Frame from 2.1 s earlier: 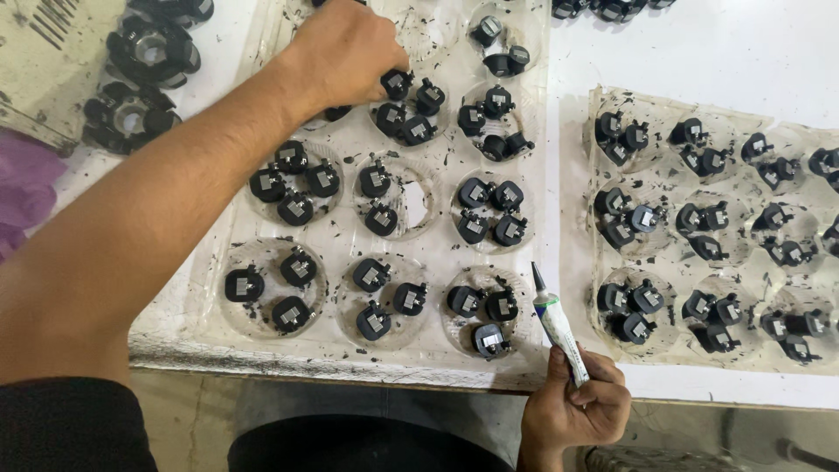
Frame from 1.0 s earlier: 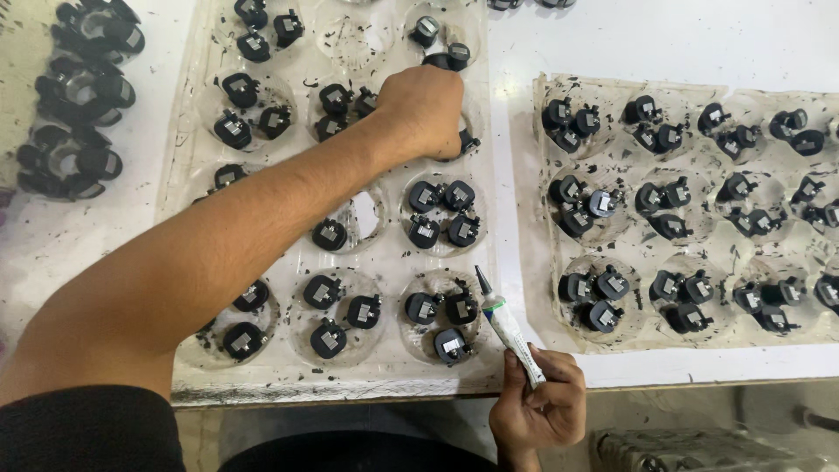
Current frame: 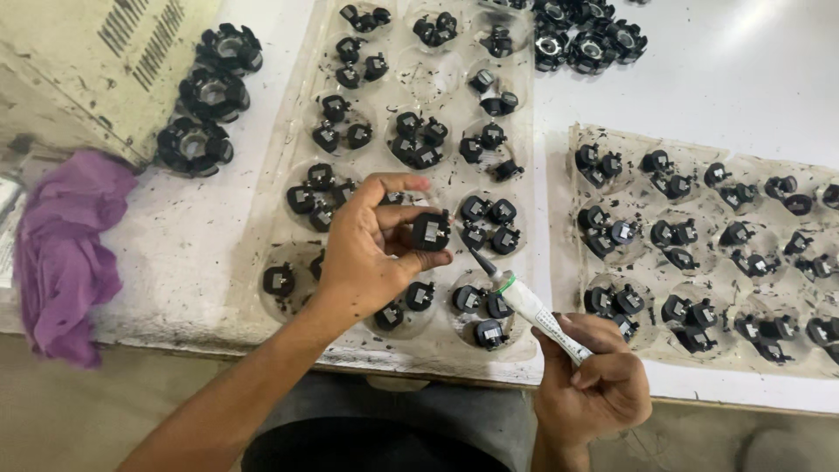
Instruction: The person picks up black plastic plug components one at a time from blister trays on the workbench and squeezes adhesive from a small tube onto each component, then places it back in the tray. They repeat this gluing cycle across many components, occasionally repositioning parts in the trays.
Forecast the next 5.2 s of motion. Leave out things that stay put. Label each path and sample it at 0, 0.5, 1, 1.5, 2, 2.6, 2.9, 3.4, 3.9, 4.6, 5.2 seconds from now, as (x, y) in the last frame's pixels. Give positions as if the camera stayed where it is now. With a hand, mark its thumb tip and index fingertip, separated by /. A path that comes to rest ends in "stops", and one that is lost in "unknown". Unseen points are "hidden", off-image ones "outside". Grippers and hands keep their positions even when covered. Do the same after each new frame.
adhesive tube: (535, 309) (499, 319) (493, 318) (495, 321) (492, 319) (507, 314) (505, 314) (508, 321) (656, 294) (523, 126) (634, 107)
black plug component: (430, 232) (428, 252) (425, 253) (427, 255) (425, 254) (442, 273) (441, 278) (437, 282) (468, 168) (468, 149) (502, 159)
left hand: (443, 258)/(426, 206) (430, 280)/(432, 229) (430, 281)/(432, 231) (434, 284)/(436, 233) (435, 282)/(435, 234) (436, 283)/(448, 263) (434, 284)/(448, 270) (429, 286)/(448, 269) (465, 190)/(462, 156) (467, 168)/(459, 142) (486, 169)/(494, 145)
right hand: (542, 324)/(580, 365) (514, 330)/(550, 379) (513, 330)/(541, 385) (519, 335)/(544, 389) (516, 336)/(543, 386) (523, 328)/(552, 378) (521, 328)/(551, 381) (530, 338)/(561, 391) (651, 325)/(663, 330) (503, 169)/(537, 145) (576, 135)/(615, 128)

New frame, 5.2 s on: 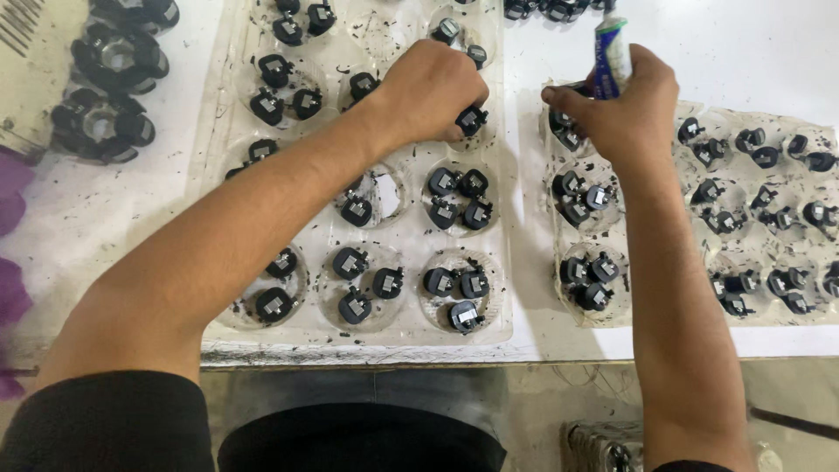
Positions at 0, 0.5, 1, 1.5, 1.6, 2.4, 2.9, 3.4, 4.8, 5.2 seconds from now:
adhesive tube: (611, 58) (651, 91) (629, 116) (479, 230) (472, 242) (523, 287) (493, 315) (479, 317) stops
black plug component: hidden hidden hidden hidden (441, 288) (369, 239) (388, 248) (391, 256) (410, 280) (406, 280)
left hand: (453, 133)/(462, 106) (454, 142)/(450, 116) (490, 134)/(482, 96) (429, 284)/(456, 263) (426, 301)/(444, 268) (391, 263)/(374, 212) (388, 277)/(388, 222) (399, 286)/(399, 227) (404, 296)/(416, 259) (393, 291)/(412, 262)
right hand: (549, 92)/(590, 83) (582, 113)/(619, 114) (562, 135)/(592, 131) (455, 255)/(459, 241) (457, 253)/(453, 250) (522, 301)/(564, 297) (516, 325)/(546, 359) (520, 327)/(533, 373) (517, 324)/(541, 378) (512, 324)/(541, 382)

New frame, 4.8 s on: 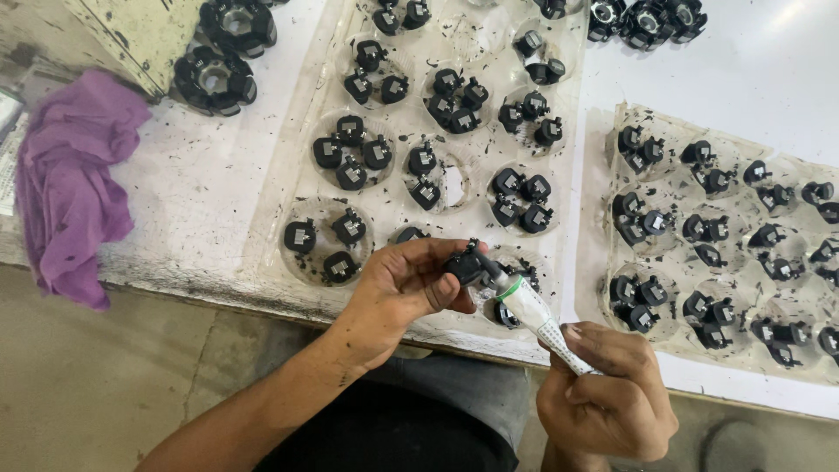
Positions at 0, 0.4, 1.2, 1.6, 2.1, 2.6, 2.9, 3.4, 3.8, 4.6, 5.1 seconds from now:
adhesive tube: (534, 315) (530, 316) (617, 325) (619, 337) (618, 333) (606, 334) (605, 334) (593, 337) (591, 340) (568, 317) (543, 317)
black plug component: (464, 267) (460, 267) (531, 123) (528, 137) stops
black plug component: (528, 43) (528, 43) (528, 43) (528, 43) (528, 43) (528, 43) (531, 48) (541, 42) (551, 36) (507, 189) (487, 231)
left hand: (457, 281)/(471, 250) (448, 274)/(468, 251) (503, 135)/(526, 107) (496, 133)/(515, 135) (495, 131)/(521, 122) (503, 55)/(541, 31) (492, 46)/(505, 38) (493, 48)/(509, 43) (510, 51)/(528, 32) (480, 228)/(490, 169) (472, 262)/(489, 206)
right hand: (565, 326)/(583, 380) (559, 325)/(581, 384) (622, 335)/(646, 392) (622, 347)/(637, 397) (622, 345)/(636, 386) (609, 345)/(625, 384) (607, 351)/(626, 387) (601, 359)/(617, 393) (596, 359)/(614, 393) (575, 330)/(612, 377) (554, 330)/(586, 386)

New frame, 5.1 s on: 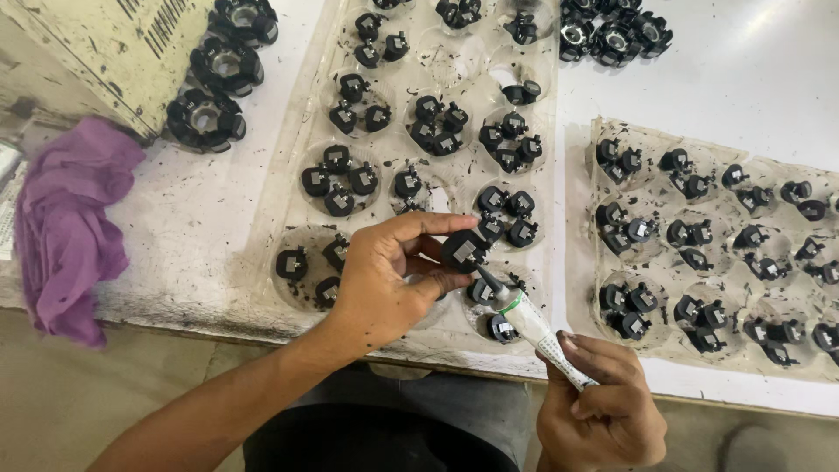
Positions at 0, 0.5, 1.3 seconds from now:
right hand: (547, 343)/(582, 397) (566, 342)/(588, 402) (557, 335)/(586, 397)

